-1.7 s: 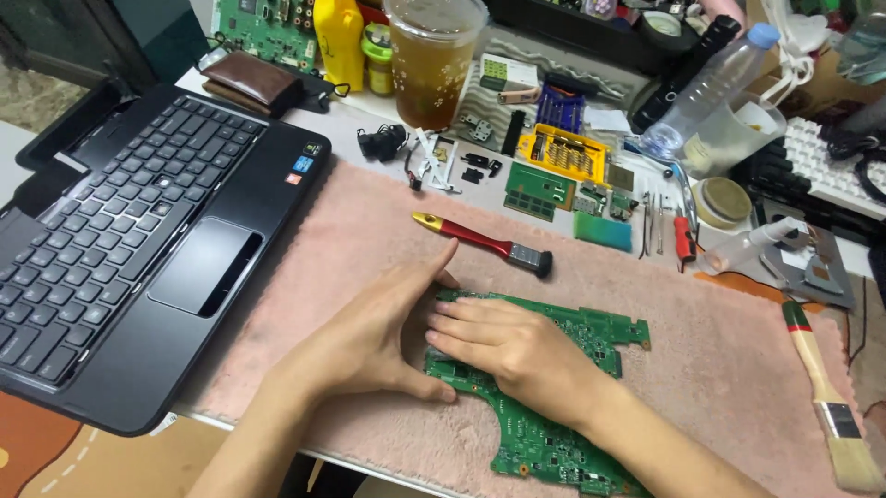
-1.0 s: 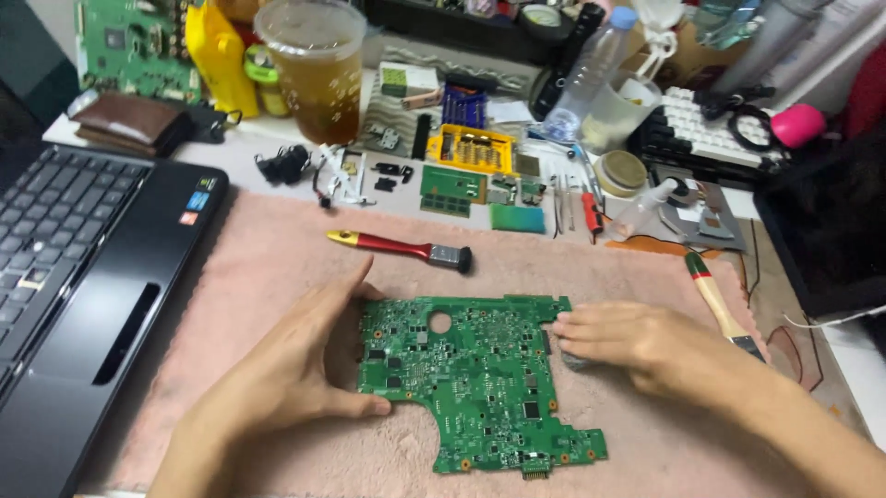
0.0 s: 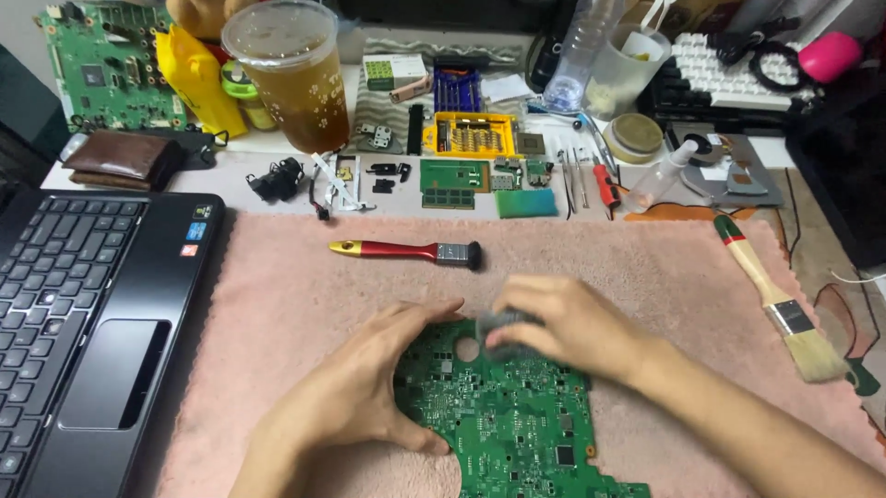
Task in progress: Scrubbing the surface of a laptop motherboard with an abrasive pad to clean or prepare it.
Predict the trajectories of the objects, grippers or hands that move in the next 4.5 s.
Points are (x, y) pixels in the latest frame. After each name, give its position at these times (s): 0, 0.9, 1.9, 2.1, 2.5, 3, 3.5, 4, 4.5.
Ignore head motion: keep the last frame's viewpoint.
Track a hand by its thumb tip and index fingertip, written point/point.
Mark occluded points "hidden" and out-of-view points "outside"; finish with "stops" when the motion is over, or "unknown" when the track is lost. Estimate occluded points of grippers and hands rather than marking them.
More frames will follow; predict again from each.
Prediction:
green laptop motherboard: (508, 412) (516, 408) (511, 411) (510, 409) (510, 408) (532, 385) (544, 389) (554, 360) (567, 373)
gray abrasive pad: (504, 335) (530, 342) (558, 378) (581, 324) (587, 356) (715, 301) (698, 310) (721, 293) (673, 271)
left hand: (442, 460)/(458, 303) (451, 451)/(466, 305) (447, 452)/(464, 305) (447, 448)/(465, 308) (447, 450)/(463, 309) (459, 453)/(444, 277) (468, 461)/(410, 249) (496, 429)/(424, 245) (538, 434)/(470, 290)
right hand: (490, 342)/(492, 331) (516, 355)/(515, 355) (559, 400)/(551, 392) (570, 327)/(560, 325) (581, 369)/(574, 365) (717, 266)/(702, 269) (695, 307)/(701, 254) (696, 330)/(715, 249) (659, 271)/(650, 237)

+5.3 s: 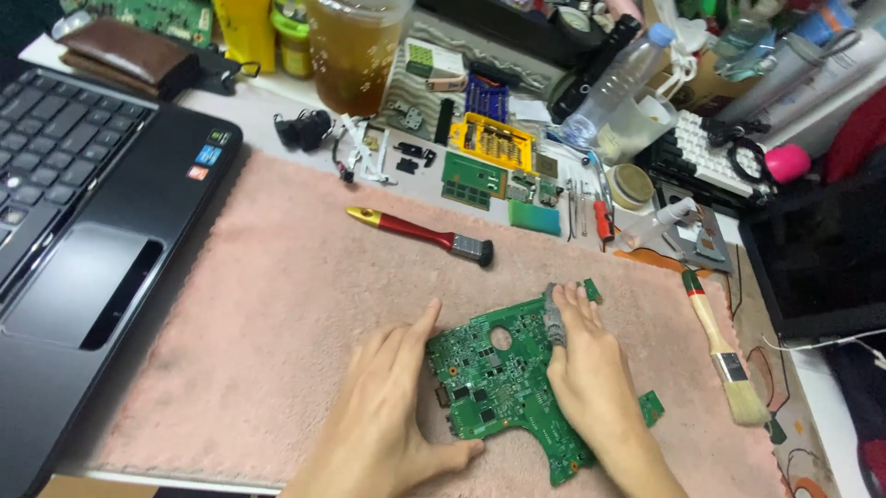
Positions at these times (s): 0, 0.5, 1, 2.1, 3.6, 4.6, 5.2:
gray abrasive pad: (555, 320) (537, 327) (629, 295) (526, 354) (467, 415) (501, 454) (505, 311)
left hand: (483, 451)/(437, 300) (480, 454)/(425, 290) (485, 452)/(423, 292) (476, 450)/(419, 292) (453, 451)/(403, 278) (442, 437)/(427, 257) (478, 447)/(446, 268)
right hand: (569, 350)/(558, 285) (559, 365)/(536, 296) (616, 304)/(617, 281) (568, 387)/(502, 303) (495, 422)/(431, 367) (564, 462)/(451, 431) (546, 338)/(498, 268)

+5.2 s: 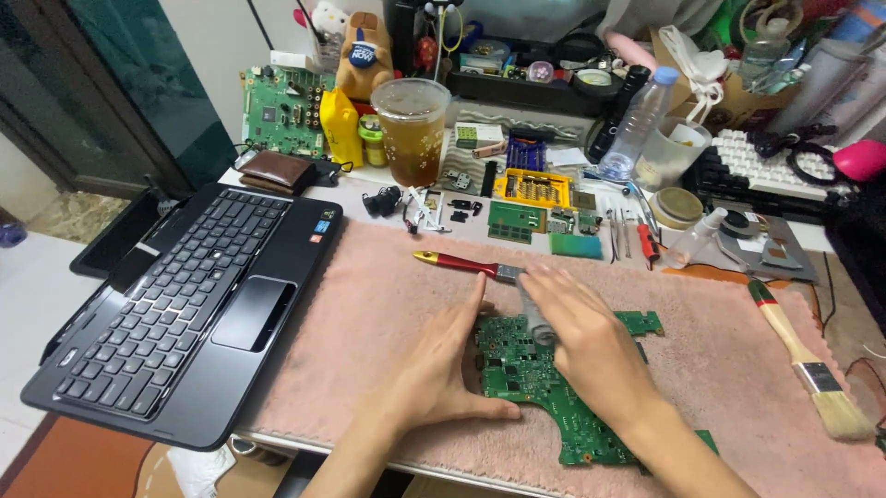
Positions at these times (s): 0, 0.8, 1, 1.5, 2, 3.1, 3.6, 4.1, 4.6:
gray abrasive pad: (537, 313) (550, 346) (523, 333) (562, 433) (595, 348) (569, 326) (587, 318) (563, 340) (556, 347)
left hand: (516, 419)/(479, 277) (509, 407)/(473, 272) (509, 410)/(473, 269) (510, 405)/(475, 271) (554, 356)/(545, 311) (537, 422)/(520, 302) (529, 406)/(506, 288) stops
right hand: (581, 337)/(524, 276) (593, 365)/(523, 319) (552, 335)/(501, 314) (630, 439)/(520, 415) (598, 349)/(584, 351) (544, 295)/(546, 305) (564, 302)/(582, 300) (530, 337)/(547, 337) (528, 338)/(527, 337)

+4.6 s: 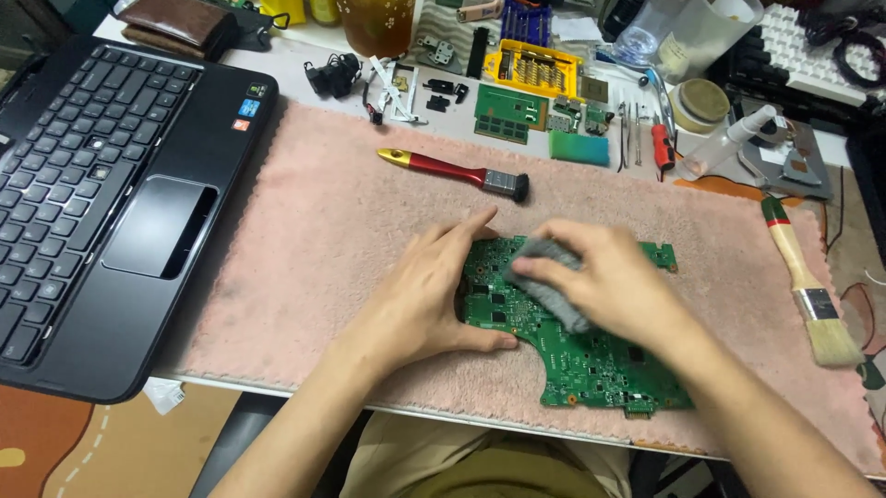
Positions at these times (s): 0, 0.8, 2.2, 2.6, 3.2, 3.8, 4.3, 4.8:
gray abrasive pad: (550, 282) (547, 350) (521, 352) (588, 381) (554, 345) (643, 451) (579, 291) (624, 462)
left hand: (513, 350)/(494, 209) (513, 346)/(495, 208) (503, 360)/(525, 220) (513, 392)/(520, 217) (525, 357)/(517, 212) (528, 354)/(530, 214) (571, 418)/(563, 247) (568, 415)/(565, 254)
right hand: (518, 271)/(515, 268) (517, 339)/(532, 334) (574, 368)/(494, 306) (614, 384)/(536, 350) (607, 371)/(529, 298) (693, 459)/(583, 404) (621, 319)/(565, 251) (677, 483)/(599, 399)

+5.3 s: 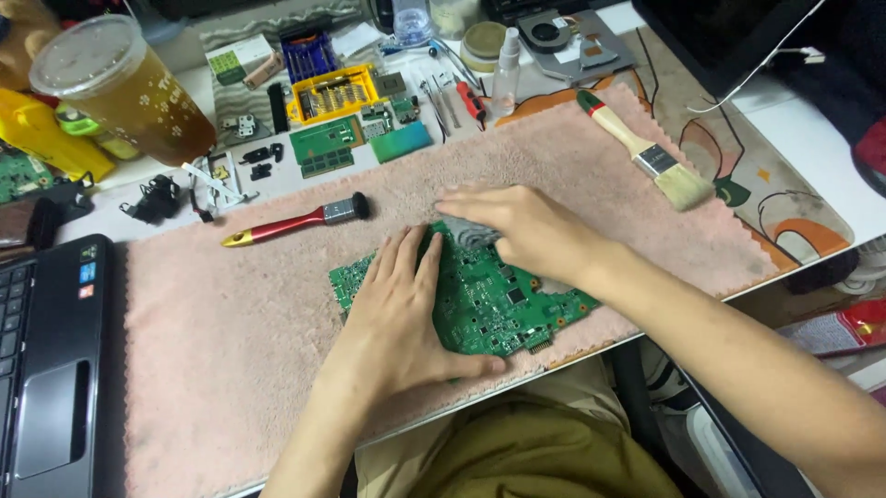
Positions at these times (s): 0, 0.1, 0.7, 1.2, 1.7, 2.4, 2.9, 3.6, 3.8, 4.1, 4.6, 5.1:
green laptop motherboard: (464, 290) (465, 293) (460, 289) (462, 292) (460, 289) (460, 290) (464, 291) (443, 299) stops
gray abrasive pad: (473, 232) (474, 253) (573, 387) (521, 237) (547, 313) (638, 323) (586, 230) (470, 230) (475, 227) (472, 241) (430, 267) (432, 263)
left hand: (504, 375)/(435, 233) (504, 374)/(438, 234) (503, 375)/(439, 237) (503, 379)/(440, 241) (505, 376)/(440, 240) (504, 381)/(441, 241) (503, 382)/(440, 241) (502, 372)/(394, 203) (440, 261)/(425, 225) (437, 282)/(423, 274) (414, 277)/(405, 239) (410, 276)/(418, 258)
right hand: (515, 232)/(439, 208) (524, 254)/(442, 227) (629, 374)/(525, 346) (564, 239)/(481, 211) (589, 315)/(507, 277) (690, 315)/(589, 293) (622, 239)/(545, 203) (457, 228)/(447, 226) (483, 215)/(463, 224) (502, 221)/(489, 216) (432, 325)/(428, 293) (452, 262)/(443, 272)

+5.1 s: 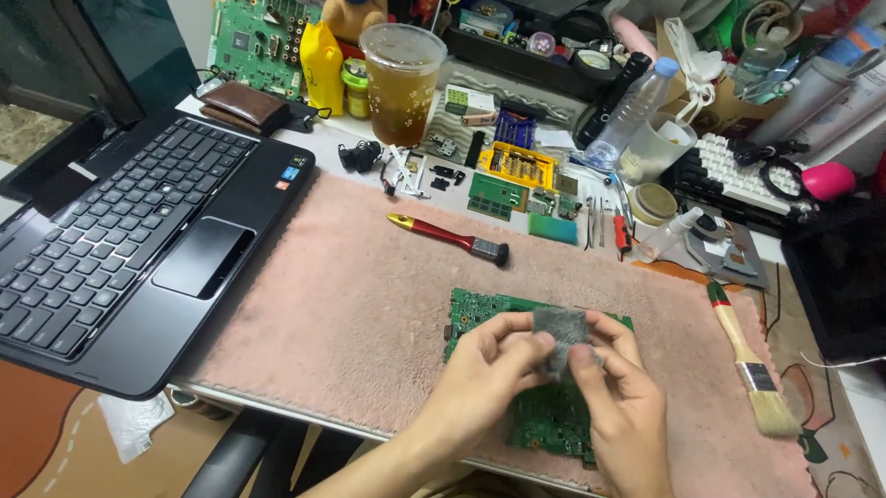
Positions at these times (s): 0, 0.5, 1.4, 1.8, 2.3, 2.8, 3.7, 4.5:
green laptop motherboard: (543, 373) (543, 373) (523, 352) (518, 352) (520, 352) (529, 354) (541, 371) (540, 367)
gray abrasive pad: (561, 339) (557, 362) (471, 284) (477, 282) (477, 283) (483, 288) (463, 304) (473, 300)
left hand: (548, 338)/(554, 327) (565, 376)/(565, 350) (456, 383)/(441, 239) stops
right hand: (577, 349)/(554, 350) (560, 387)/(585, 305) (461, 297)/(462, 278) (470, 294)/(468, 281) (467, 294)/(468, 280) (471, 298)/(471, 294) (458, 314)/(465, 306) (463, 309)/(472, 304)

